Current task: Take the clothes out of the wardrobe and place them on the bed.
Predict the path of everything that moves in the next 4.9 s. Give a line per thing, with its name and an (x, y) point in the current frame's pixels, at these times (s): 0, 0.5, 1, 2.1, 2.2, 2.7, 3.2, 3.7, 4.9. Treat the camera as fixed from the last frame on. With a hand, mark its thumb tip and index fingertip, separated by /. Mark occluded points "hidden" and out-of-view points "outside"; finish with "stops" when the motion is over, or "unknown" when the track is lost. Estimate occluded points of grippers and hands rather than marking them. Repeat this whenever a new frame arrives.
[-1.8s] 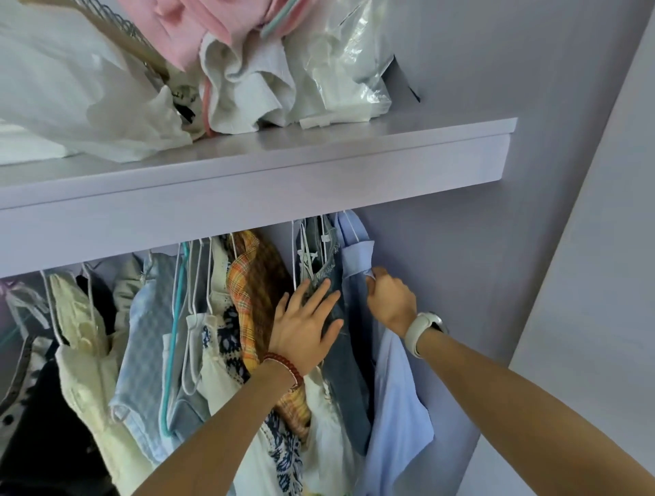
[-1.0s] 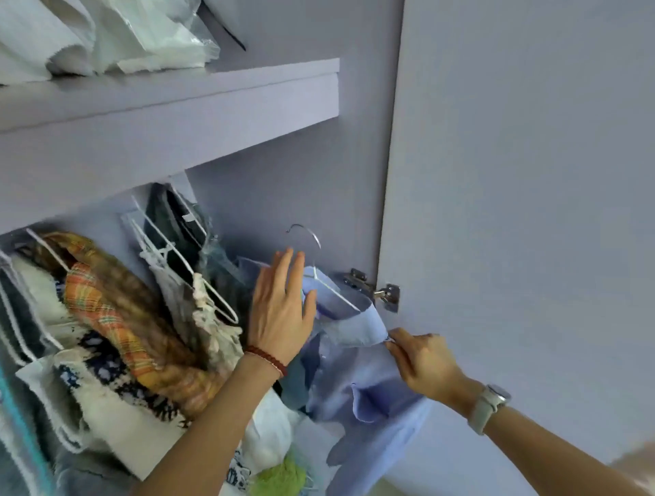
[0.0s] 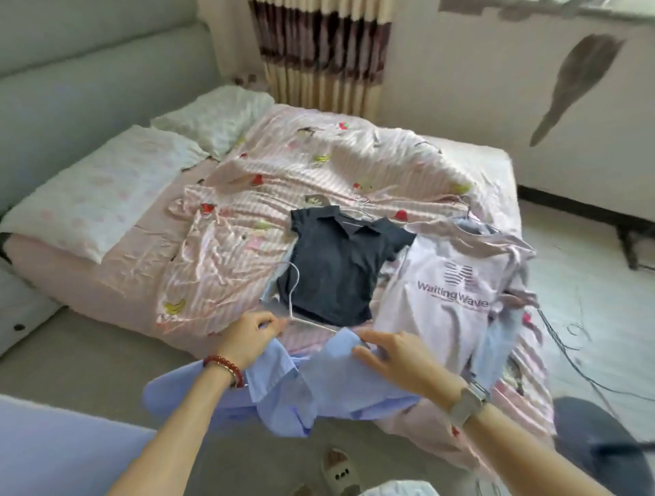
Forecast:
light blue button-up shirt: (312, 389) (454, 352) (494, 257) (461, 295) (461, 295) (457, 265) stops
left hand: (283, 319)/(275, 338) (463, 250)/(450, 268) (495, 171)/(486, 175) (442, 252)/(440, 241) (440, 256)/(438, 244) (376, 227)/(370, 214) (78, 420)/(58, 406) unknown
right hand: (354, 344)/(347, 333) (544, 274)/(556, 298) (553, 186)/(555, 194) (495, 227)/(500, 225) (490, 230)/(498, 221) (422, 220)/(419, 211) (186, 307)/(167, 302) unknown

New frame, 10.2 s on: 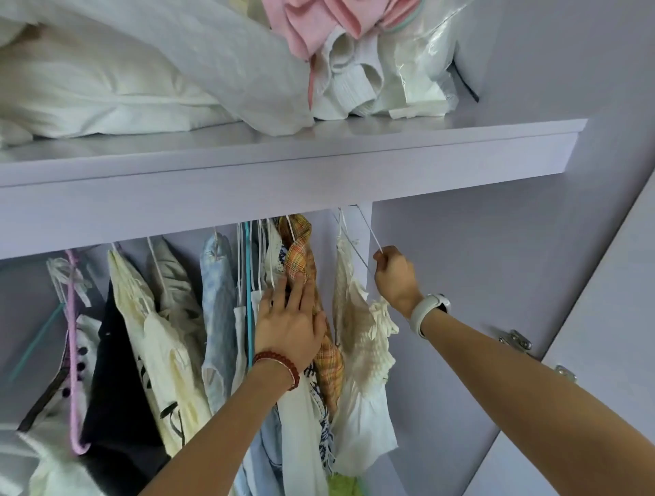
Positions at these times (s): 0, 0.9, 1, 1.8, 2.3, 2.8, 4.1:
white strappy dress: (363, 368) outside outside hidden hidden hidden hidden
left hand: (321, 306)/(309, 273) (570, 455)/(564, 438) outside unknown
right hand: (385, 259)/(377, 256) outside outside unknown

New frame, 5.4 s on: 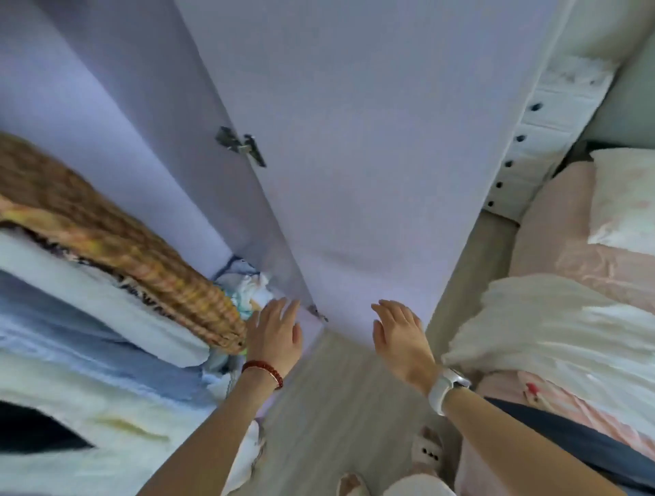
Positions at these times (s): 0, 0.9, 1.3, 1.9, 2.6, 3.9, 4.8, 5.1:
orange plaid shirt: (123, 251) (115, 251) (117, 238) (156, 231) (446, 478) hidden outside outside
left hand: (295, 316)/(295, 291) outside outside (98, 149)/(56, 118) (476, 383)/(468, 391) unknown
right hand: (375, 319)/(371, 300) outside (20, 150)/(33, 155) (183, 186)/(195, 189) outside unknown

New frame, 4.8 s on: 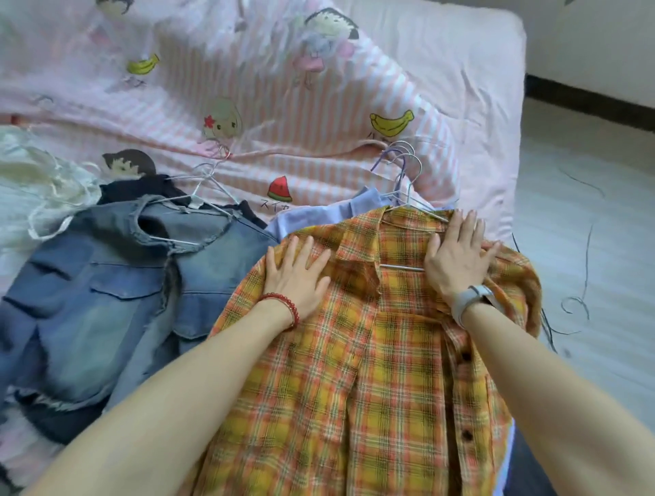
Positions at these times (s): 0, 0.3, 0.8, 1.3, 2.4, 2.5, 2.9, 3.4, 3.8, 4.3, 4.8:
orange plaid shirt: (374, 368) (338, 380) stops
left hand: (326, 271)/(326, 242) (214, 268)/(214, 234) unknown
right hand: (437, 235)/(460, 209) (328, 251)/(336, 219) unknown

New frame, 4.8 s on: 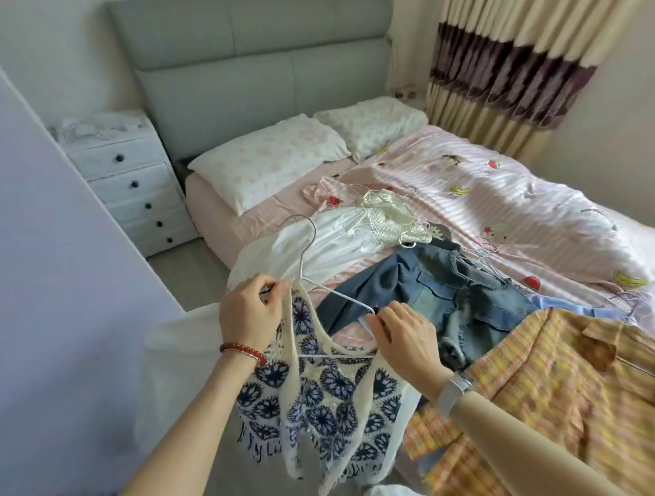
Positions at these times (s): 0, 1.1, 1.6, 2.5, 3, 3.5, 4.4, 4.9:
blue and white crochet top with white sleeves: (317, 394) (444, 304) (447, 290) hidden hidden hidden hidden hidden
left hand: (283, 280)/(276, 288) (417, 296)/(414, 280) (386, 262)/(381, 251) unknown
right hand: (371, 312)/(384, 330) (503, 283)/(501, 285) (435, 249)/(434, 240) outside unknown

